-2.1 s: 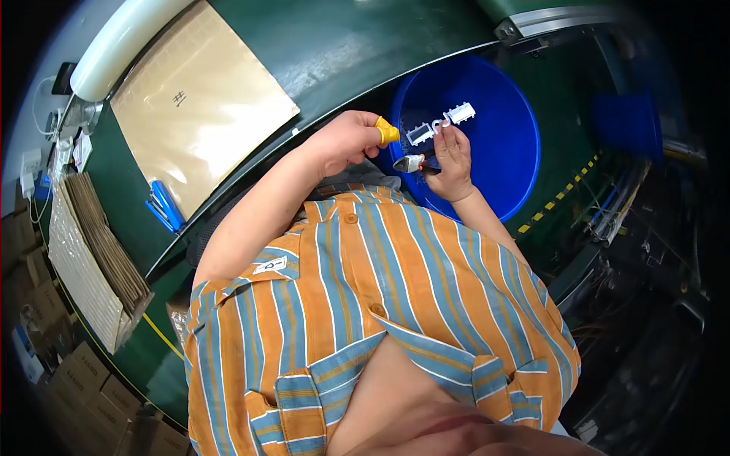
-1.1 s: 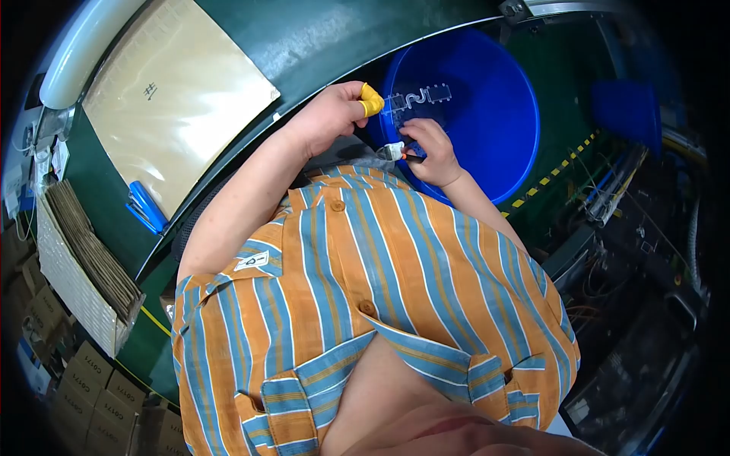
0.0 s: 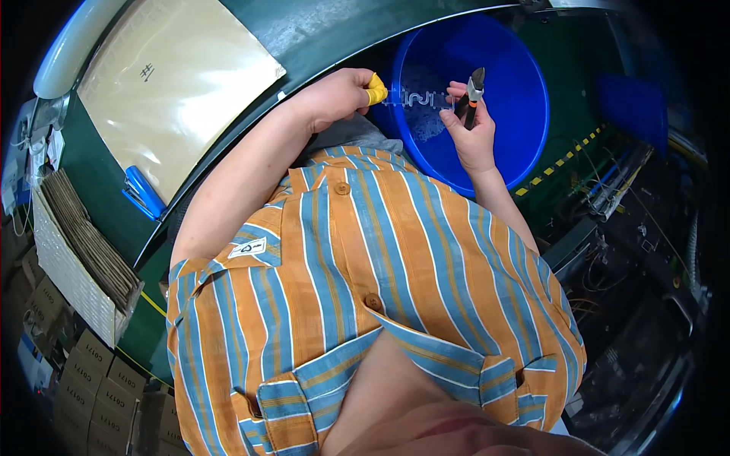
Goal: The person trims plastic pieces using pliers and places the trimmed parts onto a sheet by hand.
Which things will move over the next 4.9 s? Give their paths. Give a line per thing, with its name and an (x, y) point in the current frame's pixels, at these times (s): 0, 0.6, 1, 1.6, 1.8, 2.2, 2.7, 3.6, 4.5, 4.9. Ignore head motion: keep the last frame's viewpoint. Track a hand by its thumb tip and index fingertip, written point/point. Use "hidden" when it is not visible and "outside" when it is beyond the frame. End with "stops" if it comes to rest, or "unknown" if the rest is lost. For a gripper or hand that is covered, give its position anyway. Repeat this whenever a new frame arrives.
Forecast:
black and orange cutting pliers: (471, 99) (466, 100) (462, 99) (460, 100) (480, 88) (453, 23) (344, 25) (343, 25) (349, 24) (359, 16)
clear molded plastic piece: (417, 99) (413, 101) (410, 101) (411, 102) (423, 87) outside outside outside (306, 1) (305, 2)
left hand: (374, 99)/(383, 100) (366, 101)/(377, 102) (365, 101)/(375, 101) (365, 99)/(374, 99) (376, 89)/(384, 85) (321, 11)/(330, 7) (267, 0)/outside (281, 12)/(285, 15) (289, 10)/(291, 12) (287, 12)/(292, 12)
right hand: (441, 113)/(449, 93) (435, 113)/(444, 95) (434, 114)/(441, 95) (432, 114)/(440, 96) (448, 100)/(457, 81) (421, 45)/(420, 24) (337, 53)/(335, 48) (336, 52)/(336, 50) (341, 48)/(352, 57) (347, 37)/(348, 46)

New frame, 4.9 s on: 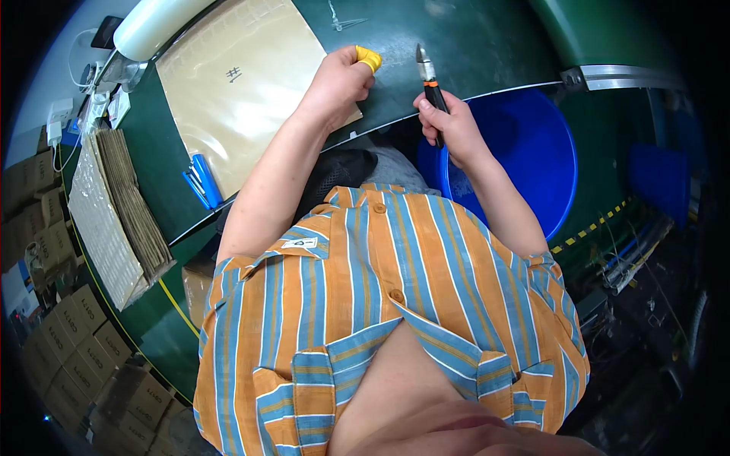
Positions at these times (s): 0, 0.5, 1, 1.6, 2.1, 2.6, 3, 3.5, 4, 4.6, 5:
black and orange cutting pliers: (430, 83) (452, 42) (422, 47) (425, 51) (425, 49) (418, 35) (342, 11) (530, 133) (537, 168) (484, 191) (480, 187)
clear molded plastic piece: (390, 60) (240, 28) (233, 28) (239, 27) (239, 28) (241, 26) (241, 26) hidden hidden hidden hidden
clear molded plastic piece: (340, 21) (340, 21) (340, 21) (340, 21) (340, 21) (340, 21) (350, 24) (479, 141) (495, 170) (482, 154) (478, 156)
left hand: (374, 65)/(378, 66) (246, 42)/(246, 40) (227, 40)/(227, 35) (230, 40)/(232, 38) (230, 45)/(233, 40) (228, 39)/(233, 33) (249, 69)/(249, 57) (455, 139)/(456, 140) (472, 168)/(478, 166) (459, 154)/(463, 153) (456, 155)/(460, 155)
right hand: (418, 100)/(417, 107) (432, 53)/(445, 41) (420, 63)/(431, 46) (425, 66)/(433, 47) (426, 66)/(433, 48) (422, 52)/(422, 34) (369, 21)/(357, 7) (497, 145)/(505, 135) (507, 175)/(513, 168) (472, 206)/(472, 200) (468, 202)/(467, 196)

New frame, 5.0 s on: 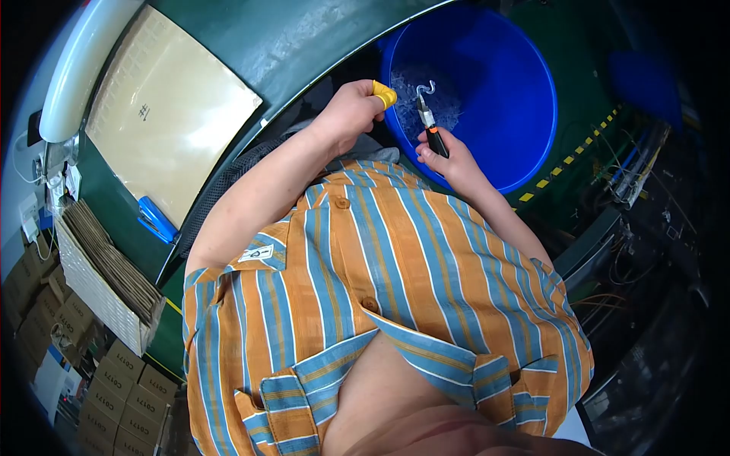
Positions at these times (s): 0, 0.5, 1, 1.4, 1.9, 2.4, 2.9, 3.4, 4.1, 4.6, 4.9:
black and orange cutting pliers: (431, 128) (430, 125) (429, 127) (427, 127) (429, 128) (428, 127) (433, 128) (454, 129) (468, 119) (466, 98) (425, 45)
clear molded plastic piece: (413, 93) (414, 96) (415, 98) (413, 98) (414, 98) (414, 99) (421, 99) (445, 99) (437, 99) (418, 87) (359, 60)
left hand: (387, 101)/(393, 99) (389, 104)/(397, 99) (388, 107)/(395, 103) (387, 105)/(391, 103) (388, 104)/(391, 104) (387, 104)/(388, 103) (394, 103)/(394, 101) (421, 103)/(424, 100) (416, 104)/(423, 100) (400, 90)/(406, 84) (340, 76)/(345, 65)
right hand: (421, 148)/(421, 142) (420, 147)/(419, 145) (419, 148)/(416, 143) (419, 147)/(414, 142) (419, 150)/(415, 146) (419, 149)/(414, 143) (423, 147)/(421, 150) (441, 149)/(444, 153) (450, 138)/(452, 139) (439, 126)/(443, 107) (405, 78)/(409, 55)

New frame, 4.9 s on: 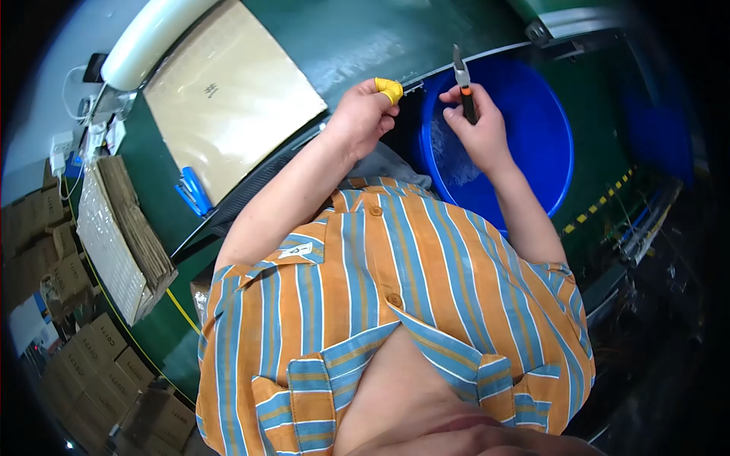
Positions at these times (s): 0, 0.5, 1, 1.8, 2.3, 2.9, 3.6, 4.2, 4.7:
black and orange cutting pliers: (464, 85) (371, 9) hidden hidden hidden hidden hidden hidden hidden
clear molded plastic piece: (412, 89) (269, 76) (196, 61) (201, 57) (198, 56) (199, 56) (206, 54) (206, 54) hidden
left hand: (395, 99)/(400, 91) (259, 85)/(258, 73) (190, 71)/(188, 70) (194, 71)/(195, 68) (191, 75)/(194, 69) (197, 67)/(190, 61) (197, 60)/(197, 52) stops
right hand: (446, 110)/(451, 92) (372, 28)/(387, 2) unknown

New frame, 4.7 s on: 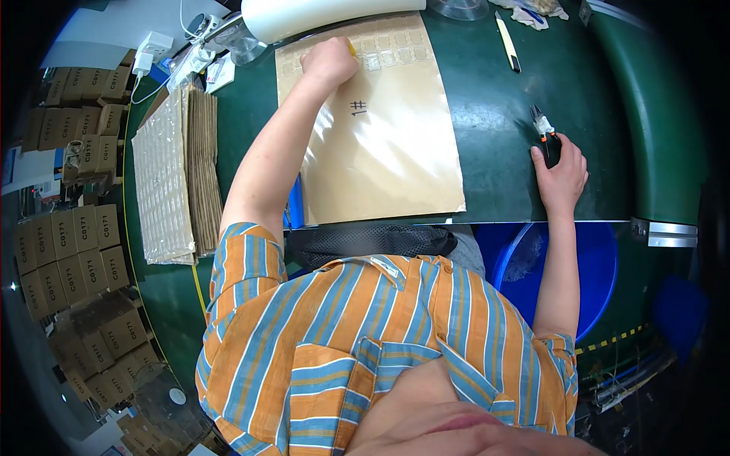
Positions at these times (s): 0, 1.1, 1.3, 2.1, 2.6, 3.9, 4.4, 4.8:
blue stapler: (294, 205) (294, 205) (294, 200) (295, 186) (290, 182) (447, 171) (435, 172) (435, 172)
left hand: (346, 63)/(346, 55) (332, 135)/(330, 123) (321, 149)/(318, 136) (300, 165)/(281, 153) (297, 177)/(266, 155) (436, 190)/(433, 155) (429, 175)/(428, 151) (469, 252)/(479, 244)

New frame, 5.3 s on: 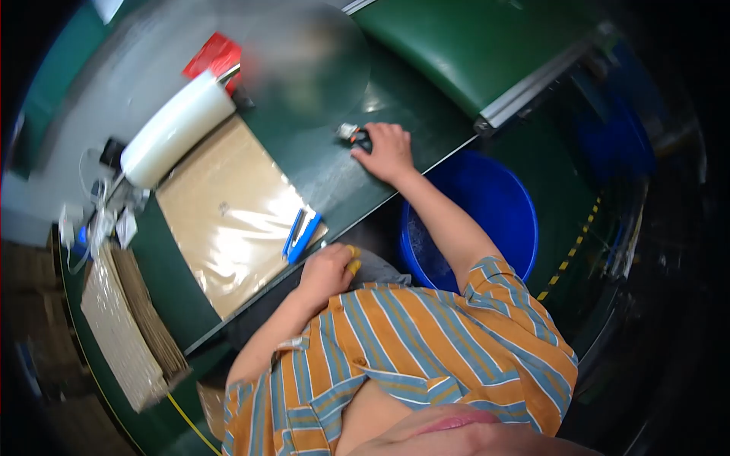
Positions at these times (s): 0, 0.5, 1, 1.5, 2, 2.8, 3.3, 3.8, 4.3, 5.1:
black and orange cutting pliers: (356, 136) (353, 135) (353, 136) (435, 23) outside (473, 1) outside (409, 139) (394, 258) (396, 245)
clear molded plastic piece: hidden outside outside outside outside outside outside (411, 106) (395, 231) (383, 208)
left hand: (356, 266)/(352, 258) (329, 288)/(335, 270) (354, 262)/(361, 252) (372, 196)/(377, 189) (370, 199)/(383, 185) (377, 204)/(388, 192) (381, 204)/(387, 192) (368, 199)/(375, 178) (369, 232)/(372, 225) (364, 221)/(362, 210)
right hand: (356, 151)/(368, 128) (355, 153)/(366, 126) (355, 152)/(366, 127) (444, 34)/(447, 21) (479, 1)/(491, 2) (472, 9)/(487, 10) (462, 5)/(481, 6) (401, 158)/(415, 118) (396, 260)/(395, 231) (396, 249)/(390, 225)

